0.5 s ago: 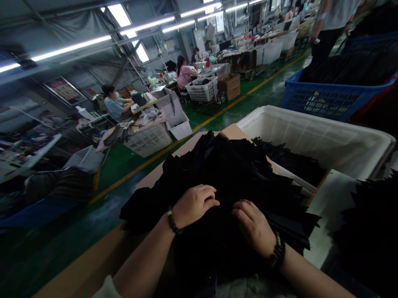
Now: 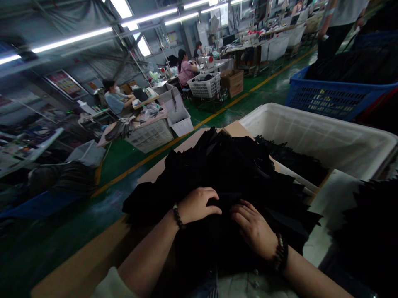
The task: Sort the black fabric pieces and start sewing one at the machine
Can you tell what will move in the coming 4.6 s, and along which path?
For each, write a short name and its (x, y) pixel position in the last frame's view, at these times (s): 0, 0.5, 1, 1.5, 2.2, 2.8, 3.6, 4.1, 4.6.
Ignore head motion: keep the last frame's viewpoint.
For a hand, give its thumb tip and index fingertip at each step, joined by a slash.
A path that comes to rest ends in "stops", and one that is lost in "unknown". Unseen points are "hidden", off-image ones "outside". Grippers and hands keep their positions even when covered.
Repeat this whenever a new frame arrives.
stack of black fabric pieces: (224, 222) (222, 226) (226, 230) (223, 227) (223, 227) (225, 226) (224, 227) (224, 227) (222, 231)
left hand: (221, 212)/(219, 202) (212, 200)/(218, 200) (211, 182)/(219, 176) (217, 187)/(218, 188) (212, 178)/(216, 179) (211, 173)/(217, 172) (223, 172)/(227, 167) (218, 193)/(220, 197) (210, 182)/(214, 184)
right hand: (239, 220)/(230, 222) (239, 219)/(232, 220) (246, 218)/(233, 218) (249, 222)/(232, 214) (249, 225)/(227, 212) (252, 226)/(229, 206) (247, 221)/(227, 213) (241, 220)/(228, 221) (242, 227)/(227, 223)

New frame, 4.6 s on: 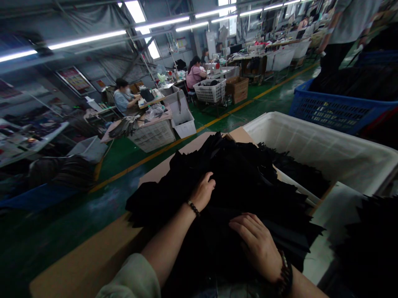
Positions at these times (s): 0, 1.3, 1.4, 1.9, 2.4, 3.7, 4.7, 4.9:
left hand: (212, 185)/(217, 187) (231, 208)/(232, 212) (231, 210)/(231, 213) (223, 183)/(226, 182) (219, 185)/(227, 180) (216, 179)/(221, 180) (210, 190)/(217, 183) (209, 189)/(217, 182)
right hand: (245, 233)/(229, 228) (250, 228)/(231, 223) (251, 230)/(231, 223) (252, 230)/(232, 218) (254, 232)/(234, 226) (253, 235)/(231, 223) (245, 240)/(232, 237) (243, 250)/(230, 245)

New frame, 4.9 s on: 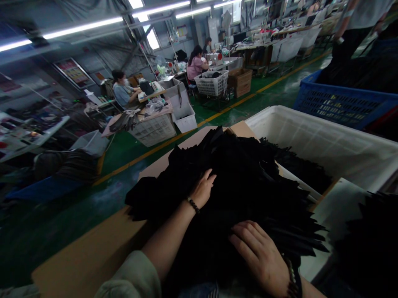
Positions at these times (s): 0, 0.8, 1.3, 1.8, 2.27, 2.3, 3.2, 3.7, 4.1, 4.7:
stack of black fabric pieces: (227, 232) (226, 234) (223, 229) (221, 226) (222, 223) (222, 223) (221, 224) (222, 227) stops
left hand: (209, 183)/(217, 177) (210, 178)/(215, 181) (210, 186)/(212, 188) (216, 188)/(221, 187) (216, 186)/(218, 188) (218, 190)/(219, 193) (214, 190)/(217, 191) (210, 181)/(219, 176) (214, 180)/(218, 182) (215, 189)/(220, 186)
right hand: (241, 246)/(229, 241) (249, 241)/(227, 229) (242, 232)/(225, 224) (239, 227)/(225, 226) (246, 225)/(227, 214) (246, 224)/(228, 209) (248, 228)/(229, 222) (248, 229)/(228, 219) (249, 232)/(226, 222) (248, 232)/(225, 226)

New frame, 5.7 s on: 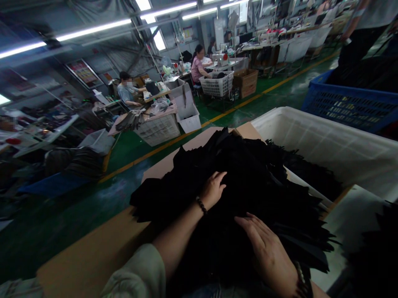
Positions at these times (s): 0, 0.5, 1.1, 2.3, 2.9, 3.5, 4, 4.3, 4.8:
left hand: (224, 185)/(228, 175) (231, 192)/(232, 193) (221, 178)/(225, 178) (216, 181)/(217, 182) (215, 189)/(215, 192) (212, 188)/(216, 187) (217, 193)/(213, 194) (221, 203)/(217, 204) (234, 234)/(232, 239)
right hand: (261, 240)/(235, 223) (257, 237)/(236, 227) (262, 243)/(236, 219) (255, 235)/(235, 224) (249, 235)/(233, 229) (246, 230)/(232, 227) (252, 231)/(233, 223) (246, 229)/(234, 227) (248, 234)/(235, 231)

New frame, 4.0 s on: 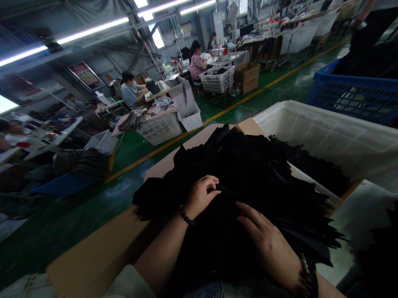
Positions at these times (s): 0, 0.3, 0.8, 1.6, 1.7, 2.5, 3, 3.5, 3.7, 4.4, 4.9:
stack of black fabric pieces: (228, 225) (229, 226) (236, 235) (237, 238) (237, 238) (231, 235) (233, 233) (237, 236) (234, 235) (235, 229) (235, 231)
left hand: (219, 191)/(215, 191) (223, 201)/(219, 202) (236, 232)/(234, 237) (234, 227)/(231, 232) (231, 226)/(231, 232) (217, 214)/(220, 222) (219, 214)/(230, 212) (232, 233)/(233, 236) (227, 200)/(230, 203) (235, 195)/(235, 197) (223, 178)/(230, 172)
right hand: (255, 228)/(236, 221) (249, 227)/(237, 225) (251, 232)/(238, 229) (258, 239)/(242, 231) (258, 239)/(242, 230) (256, 238)/(241, 227) (256, 239)/(241, 227) (255, 235)/(243, 232) (257, 239)/(244, 235) (258, 231)/(242, 221) (258, 234)/(241, 229)

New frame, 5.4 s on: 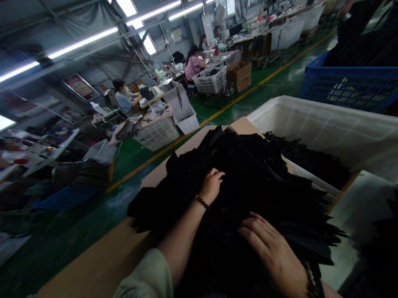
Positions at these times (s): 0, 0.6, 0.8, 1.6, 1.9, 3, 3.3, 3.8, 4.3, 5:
stack of black fabric pieces: (230, 236) (234, 235) (233, 236) (233, 236) (235, 237) (237, 241) (234, 241) stops
left hand: (220, 180)/(226, 176) (235, 212)/(234, 213) (234, 206)/(236, 209) (224, 185)/(227, 188) (235, 206)/(238, 209) (239, 225)/(238, 226) (220, 178)/(229, 172) (232, 196)/(231, 199) (220, 182)/(228, 178) (225, 182)/(229, 181)
right hand: (254, 240)/(236, 231) (252, 235)/(240, 228) (251, 237)/(236, 229) (254, 239)/(237, 229) (252, 239)/(235, 229) (253, 239)/(238, 228) (255, 241)/(236, 231) (262, 237)/(243, 212) (264, 243)/(238, 228) (259, 240)/(235, 228)

